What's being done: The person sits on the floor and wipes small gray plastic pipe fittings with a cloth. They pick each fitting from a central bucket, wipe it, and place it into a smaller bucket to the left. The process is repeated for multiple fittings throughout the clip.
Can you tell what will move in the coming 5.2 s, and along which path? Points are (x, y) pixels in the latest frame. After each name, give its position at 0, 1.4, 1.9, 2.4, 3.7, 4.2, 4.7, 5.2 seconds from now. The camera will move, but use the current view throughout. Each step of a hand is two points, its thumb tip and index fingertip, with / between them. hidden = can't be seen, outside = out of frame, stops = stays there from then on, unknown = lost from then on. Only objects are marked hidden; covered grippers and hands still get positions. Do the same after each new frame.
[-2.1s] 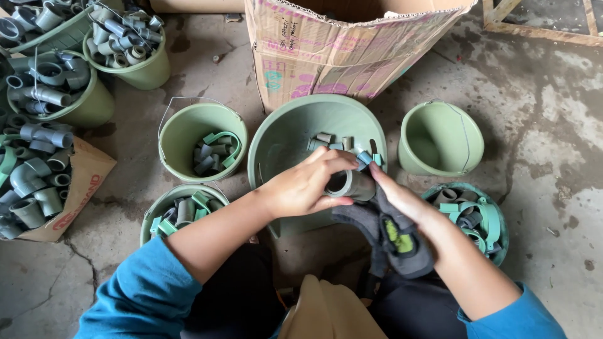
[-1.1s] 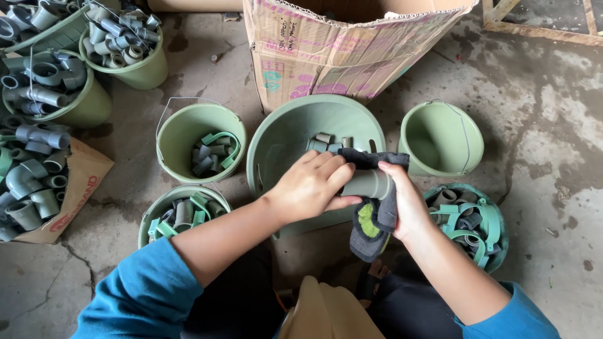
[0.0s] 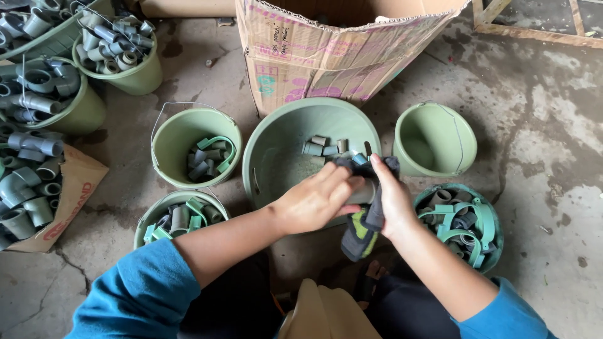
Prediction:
dark gray and green cloth: (366, 215) (371, 200) (379, 206) (348, 185) (376, 206) (358, 194) (368, 216) (391, 221)
wide gray pipe fitting: (359, 190) (337, 188) (338, 182) (334, 199) (328, 186) (329, 201) (339, 195) (338, 177)
left hand: (361, 209)/(358, 181) (325, 156)/(330, 171) (337, 196)/(335, 166) (334, 176)/(331, 215) (331, 197)/(343, 174) (326, 170)/(326, 184) (338, 195)/(329, 179) (335, 197)/(331, 180)
right hand: (370, 157)/(365, 174) (363, 201)/(356, 149) (375, 188)/(359, 159) (357, 194)/(347, 186) (366, 190)/(368, 159) (348, 195)/(343, 185) (349, 194)/(350, 174) (392, 195)/(383, 174)

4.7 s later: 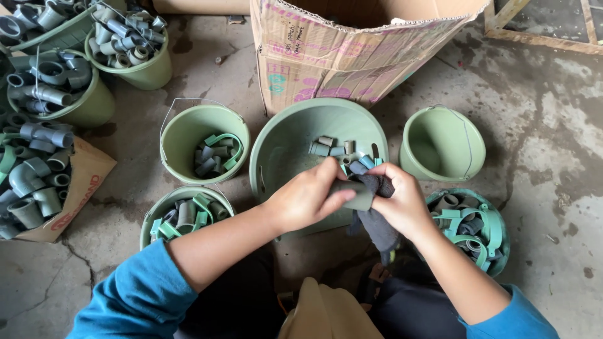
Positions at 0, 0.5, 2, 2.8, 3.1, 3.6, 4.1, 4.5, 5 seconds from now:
dark gray and green cloth: (377, 217) (400, 223) (325, 166) (239, 168) (243, 163) (355, 169) (395, 210) (422, 194) (413, 202)
wide gray pipe fitting: (351, 195) (354, 176) (272, 130) hidden hidden hidden (223, 161) stops
left hand: (349, 195)/(341, 179) (349, 196)/(345, 179) (284, 137)/(269, 130) (225, 169)/(212, 165) (232, 167)/(212, 157) (281, 155)/(275, 145) (345, 214)/(345, 205) (372, 212)/(378, 206) (363, 206)/(365, 201)
right hand: (359, 194)/(360, 175) (402, 197)/(393, 176) (328, 134)/(333, 133) (214, 158)/(234, 150) (240, 150)/(250, 142) (360, 156)/(359, 154) (394, 201)/(398, 194) (423, 172)/(426, 175) (421, 182)/(424, 185)

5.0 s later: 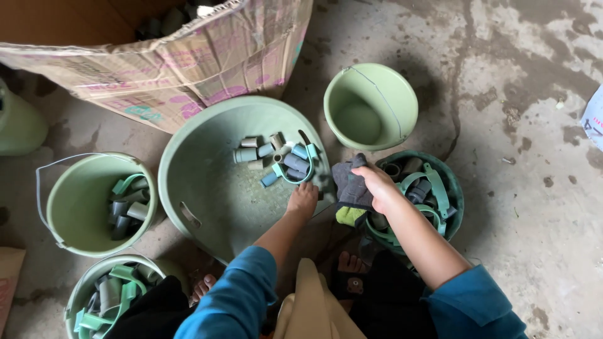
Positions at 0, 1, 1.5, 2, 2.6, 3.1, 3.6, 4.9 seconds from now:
dark gray and green cloth: (351, 191) (268, 242) (258, 266) (277, 266) (270, 269) (297, 240) (275, 253) (272, 272)
narrow gray pipe fitting: hidden (231, 257) hidden hidden (220, 273) (153, 298) hidden (230, 272)
left hand: (314, 198)/(314, 192) (235, 273)/(217, 244) (252, 282)/(229, 264) (251, 271)/(236, 247) (235, 295)/(219, 258) (177, 313)/(186, 284) (210, 324)/(222, 279) (234, 292)/(219, 256)
right hand: (352, 169)/(360, 166) (278, 209)/(263, 198) (254, 290)/(234, 234) (252, 286)/(250, 248) (248, 280)/(241, 257) (285, 259)/(283, 222) (235, 242)/(244, 215) (266, 230)/(270, 239)

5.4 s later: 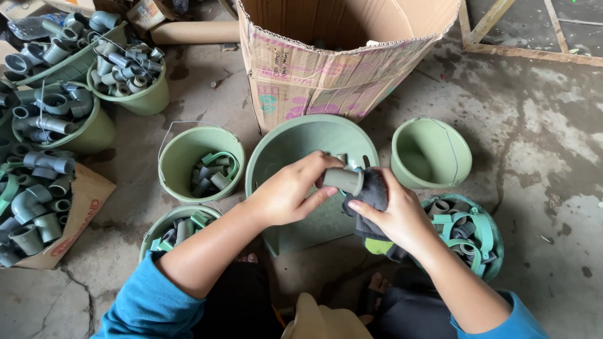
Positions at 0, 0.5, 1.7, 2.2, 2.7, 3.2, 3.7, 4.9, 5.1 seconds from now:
dark gray and green cloth: (372, 207) (362, 203) (369, 196) (376, 249) (358, 215) (374, 223) (361, 220) (372, 205) (365, 197)
narrow gray pipe fitting: (342, 180) (337, 180) (347, 199) (347, 203) (314, 163) (346, 199) (342, 199) hidden hidden
left hand: (336, 186)/(344, 162) (331, 186)/(342, 165) (345, 184)/(343, 213) (352, 215)/(356, 191) (333, 170)/(316, 159) (346, 201)/(347, 187) (344, 187)/(332, 188) (368, 203)/(357, 194) (340, 178)/(349, 194)
right hand: (351, 205)/(366, 175) (358, 209)/(363, 184) (370, 202)/(365, 184) (361, 215)/(347, 203) (356, 209)/(355, 186) (364, 209)/(366, 196) (354, 210)/(356, 194) (381, 180)/(376, 187) (350, 195)/(362, 189)

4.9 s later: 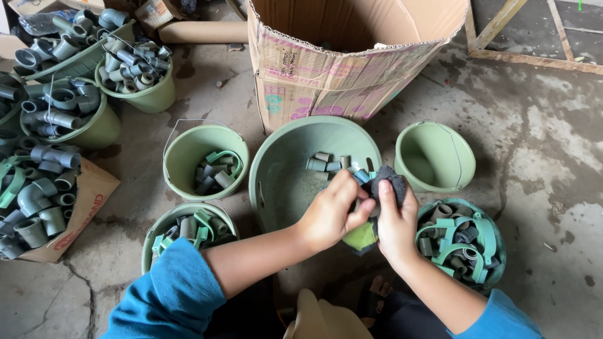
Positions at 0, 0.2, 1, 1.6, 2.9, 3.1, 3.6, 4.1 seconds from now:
dark gray and green cloth: (377, 205) (371, 197) (345, 231) (254, 192) (249, 164) (271, 167) (337, 191) (355, 204)
narrow gray pipe fitting: hidden hidden (347, 197) (223, 183) hidden hidden hidden hidden
left hand: (374, 202)/(362, 194) (345, 177)/(354, 194) (352, 203)/(352, 190) (219, 181)/(215, 175) (220, 162)/(212, 147) (249, 151)/(246, 143) (335, 172)/(333, 165) (358, 189)/(354, 180)
right hand: (386, 181)/(382, 188) (356, 194)/(368, 189) (352, 173)/(344, 178) (229, 166)/(239, 164) (241, 159)/(245, 147) (269, 160)/(270, 149) (327, 194)/(329, 173) (363, 193)/(353, 182)

